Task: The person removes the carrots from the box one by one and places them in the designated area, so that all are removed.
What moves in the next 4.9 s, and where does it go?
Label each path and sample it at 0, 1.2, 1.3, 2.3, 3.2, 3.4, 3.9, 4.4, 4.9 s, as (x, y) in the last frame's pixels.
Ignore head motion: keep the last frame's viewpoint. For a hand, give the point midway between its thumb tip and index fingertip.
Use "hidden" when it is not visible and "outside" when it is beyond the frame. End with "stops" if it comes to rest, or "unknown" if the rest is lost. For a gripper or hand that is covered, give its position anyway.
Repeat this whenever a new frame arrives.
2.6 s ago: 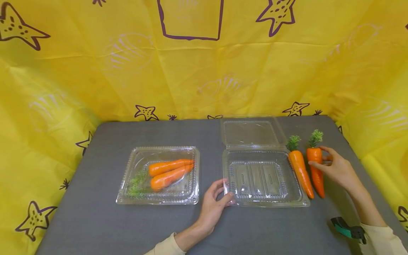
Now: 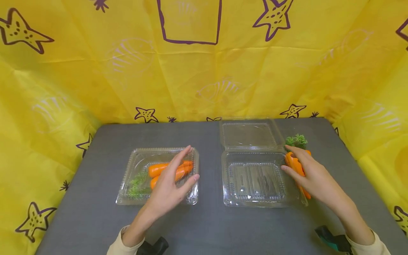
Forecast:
orange carrot with green top: (163, 169) (163, 169) (163, 169) (168, 168) (169, 167) stops
left hand: (193, 162) (104, 165) (105, 168) (122, 188) (128, 190) (129, 190) (130, 189) stops
right hand: (283, 157) (230, 159) (226, 162) (189, 175) (185, 180) stops

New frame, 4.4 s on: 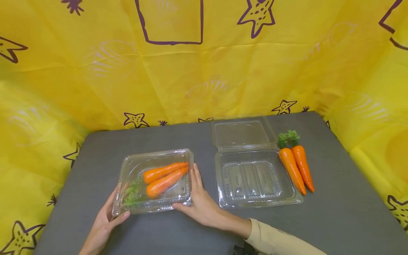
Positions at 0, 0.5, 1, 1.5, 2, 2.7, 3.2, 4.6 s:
left hand: (120, 198) (119, 196) (117, 195) (116, 190) (121, 189) (119, 194) (117, 196) (119, 202)
right hand: (179, 188) (179, 187) (182, 185) (185, 187) (194, 199) (191, 206) (187, 210) (192, 190)

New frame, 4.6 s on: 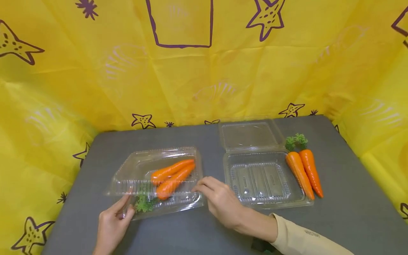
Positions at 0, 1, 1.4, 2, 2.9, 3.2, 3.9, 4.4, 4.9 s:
clear plastic clamshell box: (161, 183) (164, 180) (164, 177) (164, 173) (167, 170) (167, 169) (168, 173) stops
right hand: (199, 191) (190, 156) (189, 146) (192, 133) (194, 128) (196, 130) (198, 139) (197, 139) (179, 156)

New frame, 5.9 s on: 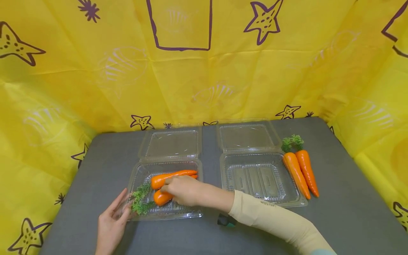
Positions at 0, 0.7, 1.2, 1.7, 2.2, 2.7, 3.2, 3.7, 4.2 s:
orange carrot with green top: (170, 193) (171, 195) (170, 187) (172, 176) (179, 163) (202, 139) (244, 115) (276, 111) (302, 125)
right hand: (165, 197) (168, 195) (168, 188) (171, 175) (177, 164) (202, 141) (243, 116) (276, 112) (305, 124)

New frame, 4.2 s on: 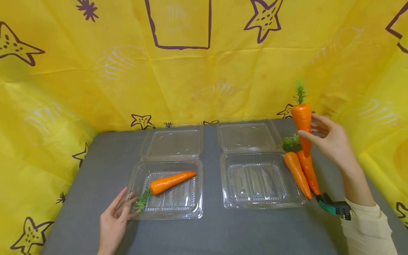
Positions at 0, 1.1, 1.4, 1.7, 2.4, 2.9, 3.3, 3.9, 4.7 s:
orange carrot with green top: (303, 125) (324, 157) (321, 163) (320, 165) (322, 167) (327, 167) stops
right hand: (306, 123) (327, 156) (325, 160) (323, 163) (327, 151) (317, 134) (313, 136) (278, 129) (225, 133)

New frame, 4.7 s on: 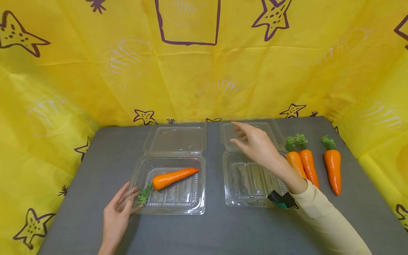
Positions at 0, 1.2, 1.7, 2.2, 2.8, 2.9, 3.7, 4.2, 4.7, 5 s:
orange carrot with green top: (171, 178) (171, 178) (171, 178) (171, 179) (171, 179) (171, 179) (169, 184) (167, 180) (171, 172) (174, 169)
right hand: (230, 131) (180, 154) (169, 168) (165, 177) (163, 179) (163, 179) (160, 183) (158, 180) (163, 172) (166, 168)

